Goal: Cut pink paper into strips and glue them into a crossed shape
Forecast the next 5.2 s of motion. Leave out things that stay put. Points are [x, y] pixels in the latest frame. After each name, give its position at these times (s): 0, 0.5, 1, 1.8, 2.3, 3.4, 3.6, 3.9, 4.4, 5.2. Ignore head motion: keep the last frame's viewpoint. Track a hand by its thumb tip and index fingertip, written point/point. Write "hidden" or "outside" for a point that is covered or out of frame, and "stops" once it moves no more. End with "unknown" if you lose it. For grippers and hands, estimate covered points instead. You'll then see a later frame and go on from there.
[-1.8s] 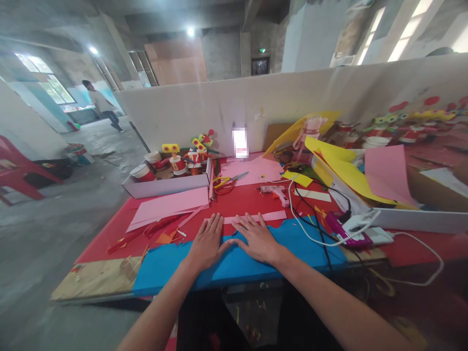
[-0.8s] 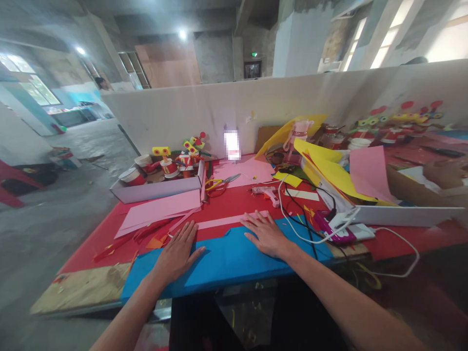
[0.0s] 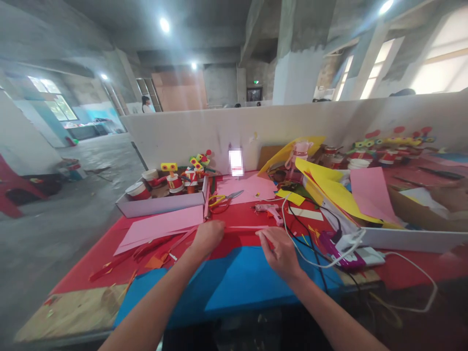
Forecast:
folded pink paper strip: [241, 229] [235, 215] [233, 233] [229, 220] [239, 212] [248, 194] [240, 198] [236, 208] [243, 218] [236, 208]
left hand: [220, 227]/[222, 232] [236, 213]/[229, 221] [240, 221]/[232, 227] [231, 215]/[224, 222] [240, 220]/[235, 224] [242, 223]/[240, 219] [239, 211]/[241, 218] [240, 215]/[240, 231] [240, 230]/[237, 247] [239, 220]/[237, 231]
right hand: [260, 233]/[253, 235] [231, 207]/[228, 213] [241, 201]/[241, 207] [260, 189]/[250, 194] [236, 203]/[243, 212] [243, 198]/[247, 201] [246, 195]/[242, 206] [237, 204]/[237, 210] [262, 188]/[262, 191] [229, 213]/[234, 221]

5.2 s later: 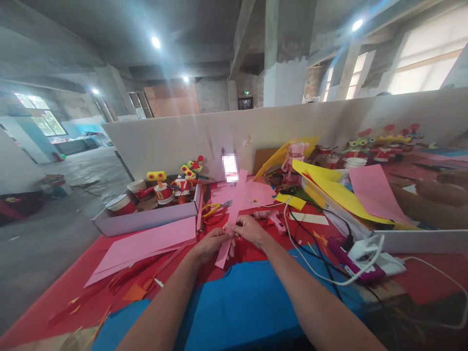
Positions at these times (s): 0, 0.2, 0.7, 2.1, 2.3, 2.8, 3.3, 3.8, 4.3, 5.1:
folded pink paper strip: [233, 218] [246, 208] [245, 213] [193, 224] [212, 225] [245, 206] [233, 232] [234, 235] [231, 232] [232, 236]
left hand: [236, 232]/[236, 246] [237, 234]/[236, 249] [227, 219]/[227, 231] [210, 212]/[215, 226] [221, 215]/[223, 233] [220, 215]/[228, 229] [224, 217]/[236, 236] [236, 230]/[241, 238] [234, 226]/[229, 234] [230, 222]/[226, 225]
right hand: [224, 225]/[231, 234] [238, 209]/[245, 226] [235, 211]/[236, 221] [243, 206]/[242, 214] [225, 217]/[227, 228] [257, 198]/[254, 207] [240, 209]/[241, 218] [236, 212]/[238, 221] [228, 223]/[231, 227] [228, 227]/[226, 224]

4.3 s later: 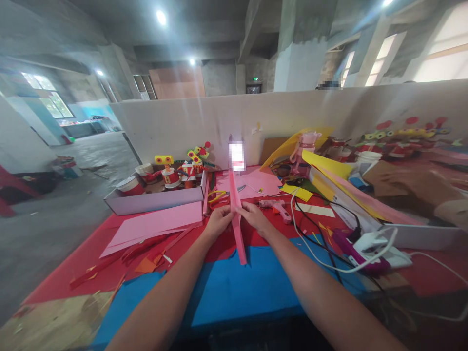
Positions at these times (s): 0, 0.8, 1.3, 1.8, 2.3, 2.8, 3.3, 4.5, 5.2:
folded pink paper strip: [236, 216] [237, 220] [232, 216] [256, 190] [266, 182] [257, 187] [250, 185] [252, 189] [258, 194]
scissors with yellow and red handles: [224, 194] [224, 194] [224, 194] [230, 190] [229, 181] [230, 188] [220, 188] [221, 190] [218, 187]
left hand: [239, 211]/[234, 219] [236, 207]/[231, 210] [227, 200]/[226, 208] [221, 200]/[223, 197] [221, 196]/[223, 184] [238, 206]/[232, 197] [236, 207]/[227, 196] [238, 208]/[230, 198] [226, 209]/[223, 196]
right hand: [233, 208]/[236, 212] [233, 212]/[231, 209] [230, 223]/[229, 223] [252, 194]/[251, 193] [259, 187]/[258, 189] [249, 192]/[249, 195] [236, 205]/[234, 206] [246, 197]/[244, 200] [280, 178]/[273, 183]

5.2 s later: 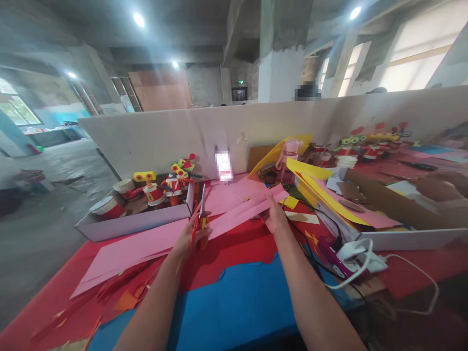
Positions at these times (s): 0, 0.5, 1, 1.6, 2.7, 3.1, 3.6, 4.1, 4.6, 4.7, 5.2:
folded pink paper strip: [246, 210] [240, 203] [242, 198] [238, 211] [251, 201] stops
scissors with yellow and red handles: [200, 216] [197, 215] [207, 221] [210, 220] [214, 228] [219, 230] stops
left hand: [214, 229]/[211, 213] [213, 226]/[207, 212] [223, 228]/[216, 216] [226, 232]/[219, 216] [214, 236]/[213, 232] [218, 237]/[216, 237] [218, 237]/[217, 236] [217, 238]/[218, 236] [215, 238]/[218, 236] stops
right hand: [266, 191]/[261, 196] [261, 194]/[253, 202] [235, 211]/[237, 219] [245, 204]/[245, 215] [244, 209]/[250, 207] [240, 211]/[246, 210] [239, 215]/[243, 212] stops

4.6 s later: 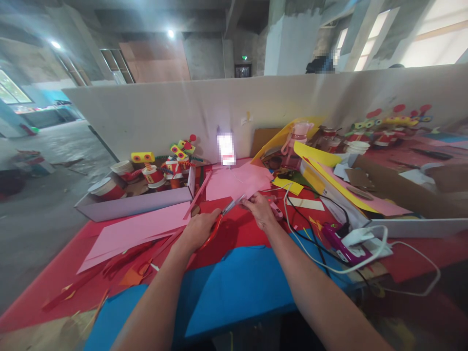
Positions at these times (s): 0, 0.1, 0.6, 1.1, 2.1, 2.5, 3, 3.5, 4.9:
folded pink paper strip: [252, 186] [252, 186] [253, 186] [254, 187] [260, 182] stops
right hand: [240, 200]/[244, 197] [240, 200]/[245, 198] [240, 200]/[245, 198] [240, 200]/[245, 198] [251, 191]/[259, 191] [251, 191]/[257, 190] [246, 194]/[253, 193] [247, 194]/[255, 193] [252, 189]/[257, 188]

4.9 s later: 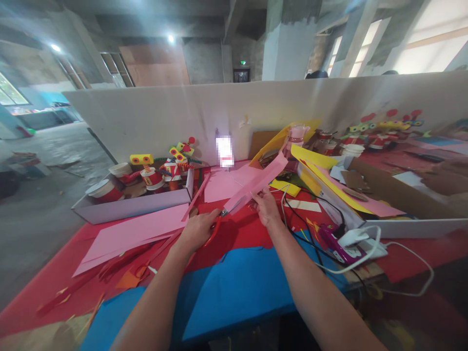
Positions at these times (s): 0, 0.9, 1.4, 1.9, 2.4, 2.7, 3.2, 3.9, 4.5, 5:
folded pink paper strip: [256, 184] [256, 186] [258, 187] [255, 189] [255, 190] [255, 190] [254, 190] [253, 190] stops
left hand: [214, 222]/[221, 214] [217, 223]/[220, 220] [219, 224]/[221, 221] [216, 225]/[219, 226] [216, 224]/[219, 225] [214, 224]/[219, 225] [215, 224]/[215, 228] [215, 224]/[215, 228] stops

